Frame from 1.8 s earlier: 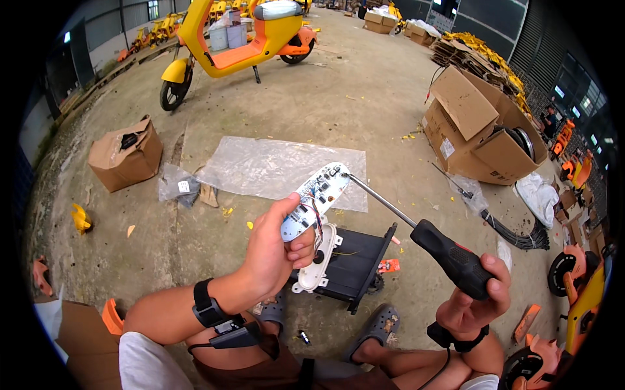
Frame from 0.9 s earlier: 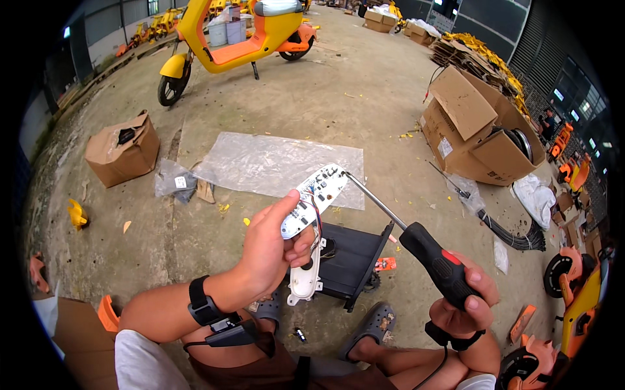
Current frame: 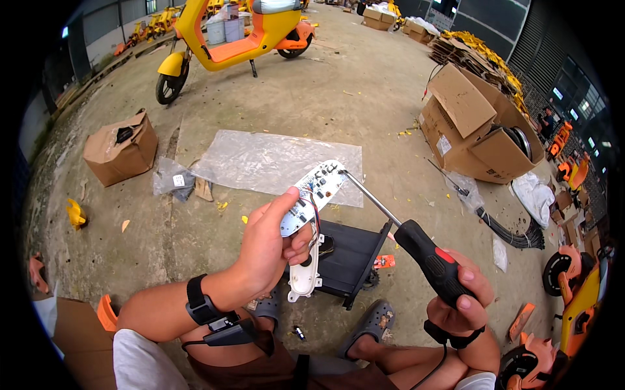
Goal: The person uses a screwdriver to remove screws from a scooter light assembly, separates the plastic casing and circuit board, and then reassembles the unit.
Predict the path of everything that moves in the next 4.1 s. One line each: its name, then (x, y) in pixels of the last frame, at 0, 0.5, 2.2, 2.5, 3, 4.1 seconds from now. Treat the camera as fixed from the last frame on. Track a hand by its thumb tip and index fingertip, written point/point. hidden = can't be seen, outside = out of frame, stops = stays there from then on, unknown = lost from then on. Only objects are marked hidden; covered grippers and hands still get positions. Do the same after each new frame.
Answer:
black and red screwdriver: (413, 239) (414, 238) (426, 242) (434, 235) (430, 239) (431, 232)
oval circuit board with chrome reflector: (313, 197) (313, 197) (286, 200) stops
white oval plastic casing: (305, 267) (307, 262) (332, 250) (320, 252) (335, 237) (324, 260)
left hand: (292, 189)/(310, 216) (293, 189)/(311, 217) (320, 201)/(323, 210) (320, 208)/(324, 207) (318, 208)/(323, 207) (321, 214)/(325, 203)
right hand: (437, 300)/(461, 298) (437, 297)/(458, 300) (475, 295)/(502, 256) (488, 282)/(511, 242) (491, 277)/(510, 240) (493, 264)/(504, 224)

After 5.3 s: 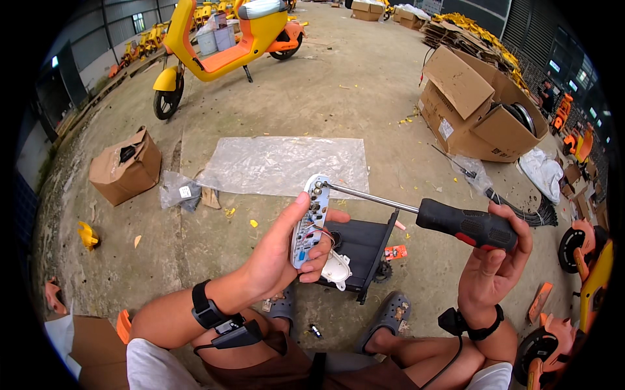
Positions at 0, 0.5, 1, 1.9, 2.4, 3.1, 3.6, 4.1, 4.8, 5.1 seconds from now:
black and red screwdriver: (433, 215) (424, 210) (418, 217) (415, 227) (420, 212) (420, 220) (419, 208) stops
right hand: (497, 263)/(515, 214) (495, 254)/(511, 203) (494, 257)/(507, 208) (492, 275)/(480, 229) (493, 256)/(507, 213) (501, 280)/(503, 224) (497, 251)/(519, 202) (500, 255)/(514, 206) (494, 250)/(512, 203) (494, 251)/(510, 200)

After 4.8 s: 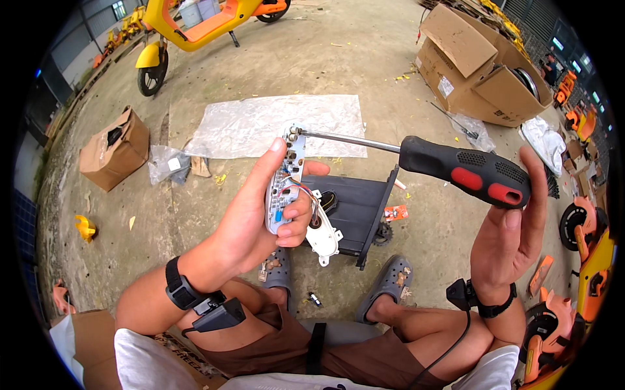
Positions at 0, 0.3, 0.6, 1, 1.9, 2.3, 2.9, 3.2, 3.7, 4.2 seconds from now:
black and red screwdriver: (421, 156) (425, 158) (425, 157) (429, 160) (434, 156) (451, 200) (372, 181) (355, 197) (337, 205) (331, 207)
oval circuit board with chrome reflector: (285, 178) (287, 178) (287, 178) (291, 180) (296, 181) (288, 181) (250, 159) (241, 155) stops
white oval plastic casing: (321, 232) (320, 236) (326, 232) (319, 237) (330, 235) (325, 242) (292, 199) (285, 199) (275, 198) (275, 197)
left hand: (272, 140)/(328, 173) (275, 139)/(329, 171) (274, 139)/(329, 171) (279, 141)/(332, 175) (280, 138)/(338, 176) (270, 138)/(335, 177) (231, 126)/(272, 141) (213, 126)/(260, 137) stops
right hand: (516, 215)/(535, 159) (516, 216)/(531, 157) (513, 223)/(538, 159) (520, 216)/(539, 152) (531, 204)/(533, 155) (548, 204)/(535, 158) (411, 173)/(409, 173) (387, 185)/(385, 182) (364, 196)/(362, 188) (353, 202)/(353, 192)

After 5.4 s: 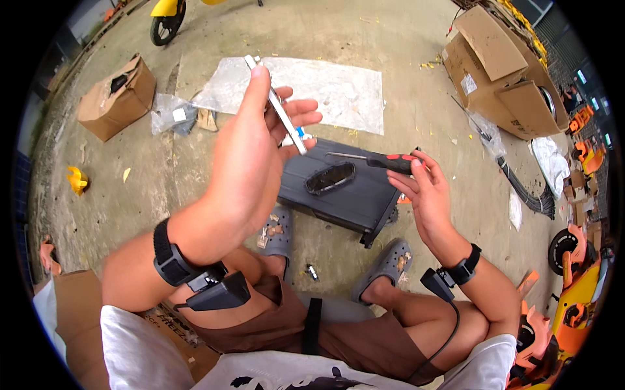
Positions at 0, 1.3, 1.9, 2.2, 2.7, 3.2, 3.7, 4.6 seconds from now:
black and red screwdriver: (378, 161) (440, 163) (417, 167) (415, 169) (414, 171) (415, 170) (426, 168) (431, 167)
oval circuit board with chrome reflector: (277, 106) (316, 113) (293, 111) (291, 111) (292, 113) (291, 112) (295, 111) (300, 113)
white oval plastic casing: (295, 142) (368, 164) (343, 165) (337, 164) (345, 160) (334, 170) (336, 163) (338, 173)
left hand: (258, 67)/(293, 93) (296, 77)/(359, 101) (271, 79)/(331, 96) (269, 79)/(332, 96) (269, 80)/(332, 98) (273, 76)/(332, 98) (278, 72)/(329, 100) (283, 72)/(332, 102)
right hand: (419, 160)/(413, 154) (520, 204)/(511, 161) (505, 217)/(497, 166) (500, 220)/(497, 170) (496, 222)/(494, 173) (499, 223)/(497, 171) (511, 217)/(504, 167) (518, 207)/(505, 163)

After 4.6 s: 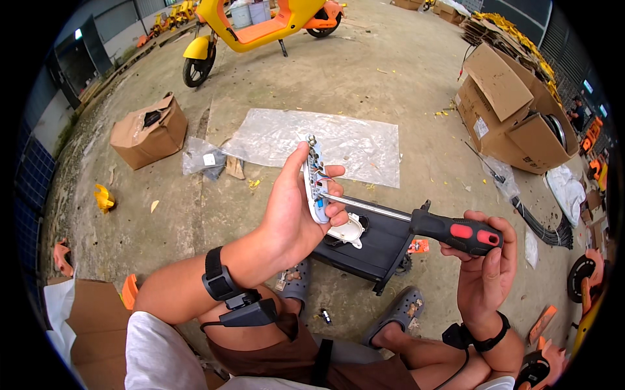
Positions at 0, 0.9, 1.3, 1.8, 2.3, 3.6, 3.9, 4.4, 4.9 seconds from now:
black and red screwdriver: (422, 223) (431, 214) (435, 207) (441, 207) (457, 246) (417, 255) (426, 269) (451, 275) (458, 286)
oval circuit board with chrome reflector: (315, 179) (324, 178) (323, 174) (328, 175) (351, 183) (368, 208) (392, 214) (429, 206) (433, 206)
white oval plastic casing: (346, 229) (347, 225) (329, 223) (341, 225) (363, 228) (383, 246) (383, 250) (383, 255) (381, 265)
left hand: (302, 144)/(342, 169) (318, 143)/(337, 174) (326, 152)/(340, 168) (338, 162)/(347, 170) (360, 171)/(365, 180) (355, 186)/(388, 201) (376, 193)/(403, 206) (377, 212)/(386, 221) (383, 229)/(372, 268)
right hand: (500, 251)/(491, 213) (504, 239)/(495, 206) (504, 229)/(494, 201) (510, 233)/(500, 204) (526, 243)/(512, 214) (390, 245)/(386, 252) (401, 241)/(394, 246) (447, 234)/(436, 235) (468, 240)/(452, 231)

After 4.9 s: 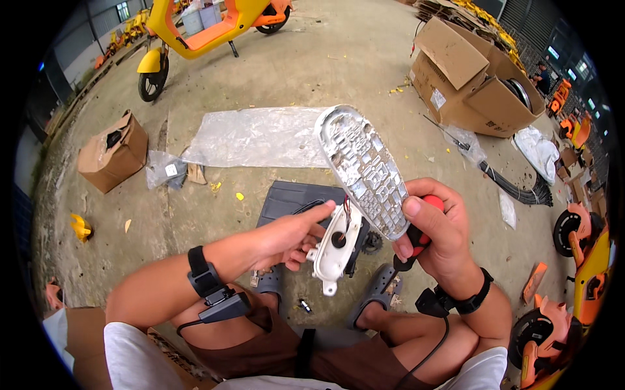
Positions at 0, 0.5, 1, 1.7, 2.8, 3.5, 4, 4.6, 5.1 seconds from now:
black and red screwdriver: (408, 253) (418, 251) (414, 247) (405, 262) (367, 273) (389, 261) (400, 249) (412, 245) (413, 251)
oval circuit board with chrome reflector: (364, 174) (412, 159) (414, 160) (358, 195) (327, 216) (311, 219) (377, 256) (346, 221) (325, 188)
white oval plastic casing: (337, 244) (333, 224) (307, 188) (337, 234) (314, 247) (338, 251) (368, 225) (387, 217) (386, 223)
left hand: (331, 207)/(330, 248) (337, 214)/(325, 229) (316, 200)/(315, 202) (346, 196)/(345, 222) (316, 209)/(321, 225) (306, 185)/(317, 221) (301, 210)/(312, 210) (299, 209)/(296, 194) (319, 207)/(325, 195)
right hand: (409, 203)/(392, 197) (428, 186)/(409, 190) (431, 183)/(414, 190) (391, 205)/(382, 211) (339, 236)/(335, 236) (367, 215)/(357, 219) (403, 192)/(390, 194) (423, 188)/(407, 190) (420, 194)/(406, 195)

